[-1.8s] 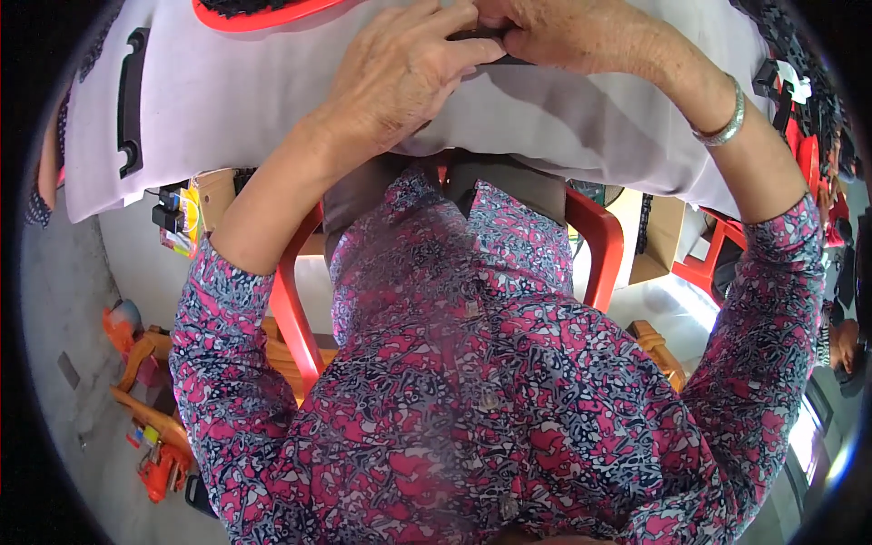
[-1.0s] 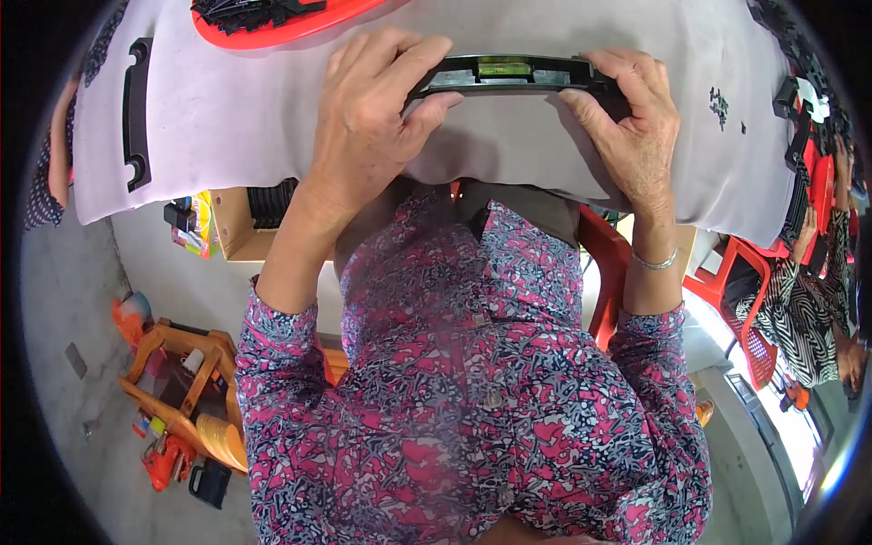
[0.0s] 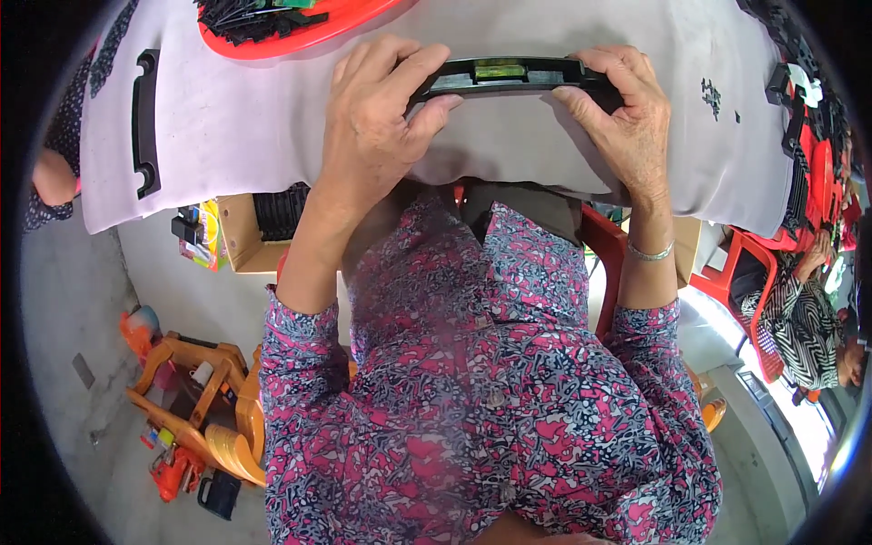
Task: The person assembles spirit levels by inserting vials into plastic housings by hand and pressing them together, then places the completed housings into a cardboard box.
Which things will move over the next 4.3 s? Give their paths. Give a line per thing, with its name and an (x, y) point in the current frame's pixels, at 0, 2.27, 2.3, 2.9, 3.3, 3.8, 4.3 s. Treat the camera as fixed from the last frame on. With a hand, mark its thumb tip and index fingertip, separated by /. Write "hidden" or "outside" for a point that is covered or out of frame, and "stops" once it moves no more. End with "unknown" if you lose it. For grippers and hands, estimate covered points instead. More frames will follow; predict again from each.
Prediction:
black plastic spirit level housing: (501, 76) (473, 69) (474, 67) (511, 73) (507, 71) stops
left hand: (449, 100)/(445, 56) (454, 93)/(487, 75) (456, 93)/(486, 77) (475, 108)/(486, 76) (471, 110)/(479, 74) (456, 110)/(466, 72) (432, 82)/(428, 39)
right hand: (555, 93)/(578, 61) (496, 61)/(494, 51) (497, 61)/(495, 52) outside outside (343, 0)/outside outside

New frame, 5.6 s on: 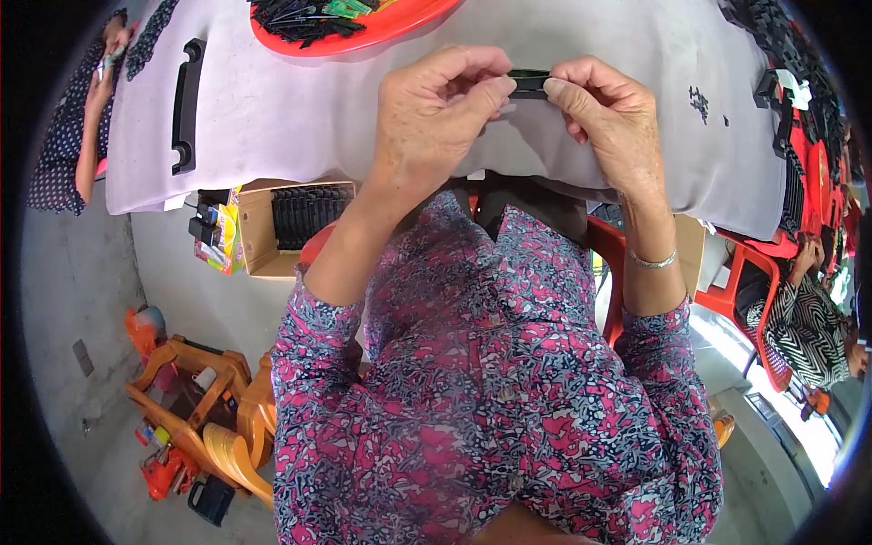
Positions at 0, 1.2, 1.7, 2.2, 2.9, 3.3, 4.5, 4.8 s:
black plastic spirit level housing: (523, 76) (514, 93) (525, 92) (532, 93) (505, 92) (499, 91) (493, 82) (491, 83)
left hand: (505, 86)/(506, 63) (496, 109)/(500, 62) (501, 105)/(504, 64) (491, 115)/(506, 88) (471, 122)/(490, 96) (459, 119)/(479, 93) (448, 108)/(467, 83) (448, 110)/(463, 84)
right hand: (547, 83)/(544, 86) (555, 76)/(556, 91) (564, 78)/(566, 87) (563, 79)/(566, 85) (536, 87)/(538, 92) (526, 83)/(528, 86) stops

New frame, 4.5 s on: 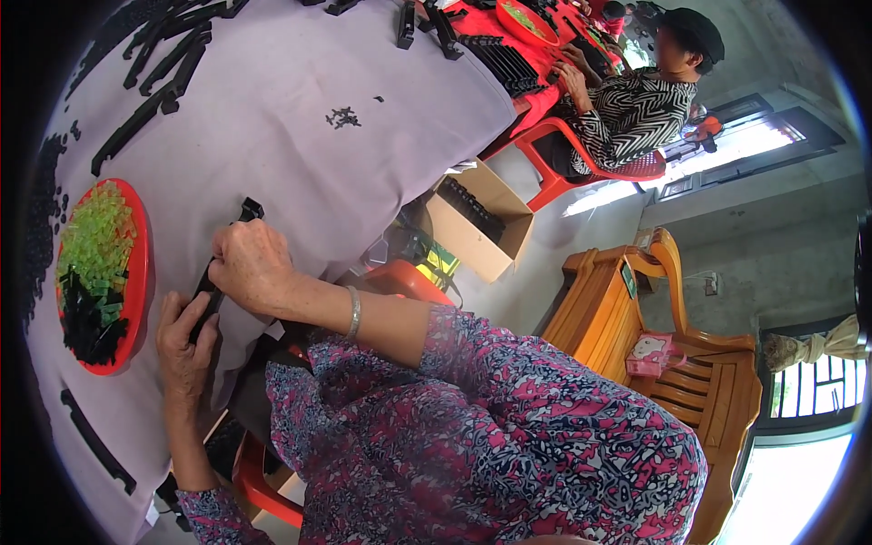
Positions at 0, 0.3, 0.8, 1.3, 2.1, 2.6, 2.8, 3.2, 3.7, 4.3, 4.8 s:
black plastic spirit level housing: (213, 279) (212, 282) (210, 282) (222, 271) (223, 273) (223, 272) (223, 272) (225, 268) (229, 266) stops
small black plastic vial cover: hidden hidden hidden hidden (221, 268) (221, 268) (221, 268) (224, 261) (228, 261) (228, 259) (232, 254)
left hand: (209, 324)/(201, 298) (209, 325)/(200, 301) (207, 322)/(201, 300) (216, 316)/(206, 296) (207, 290)/(200, 272) (210, 289)/(207, 273) (208, 290)/(206, 274) (212, 301)/(213, 275) (227, 306)/(221, 276) (225, 303)/(221, 273) (226, 307)/(226, 267)
right hand: (225, 263)/(229, 262) (226, 264)/(232, 263) (226, 264)/(230, 264) (228, 251)/(239, 250) (228, 247)/(238, 241) (226, 248)/(235, 247) (228, 248)/(236, 245) (229, 246)/(239, 239) (244, 262)/(239, 252) (252, 260)/(245, 243) (245, 233)/(237, 235)

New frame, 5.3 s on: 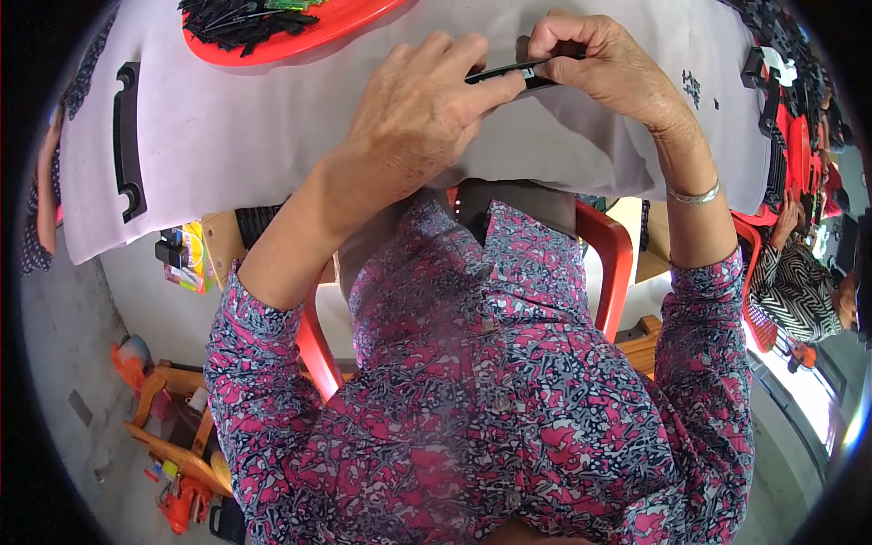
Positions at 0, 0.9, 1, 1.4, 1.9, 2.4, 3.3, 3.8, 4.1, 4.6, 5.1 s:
black plastic spirit level housing: (515, 76) (514, 71) (514, 70) (517, 80) (508, 82) (482, 82) (473, 98) (459, 90) stops
small black plastic vial cover: (526, 72) (525, 65) (524, 65) (528, 74) (518, 75) (484, 74) (477, 91) (462, 83) (464, 86) (466, 91) (462, 85)
left hand: (465, 107)/(518, 79) (468, 99)/(512, 80) (468, 97)/(513, 79) (466, 109)/(513, 90) (458, 113)/(510, 83) (451, 114)/(466, 83) (458, 120)/(445, 97) (428, 116)/(443, 87) (421, 116)/(442, 88) (419, 124)/(447, 102) (418, 119)/(448, 91)
right hand: (546, 70)/(543, 67) (543, 65)/(540, 64) (542, 65)/(540, 64) (542, 77)/(544, 71) (528, 75)/(530, 74) (515, 66)/(524, 67) (495, 86)/(518, 78) (483, 81)/(498, 77) stops

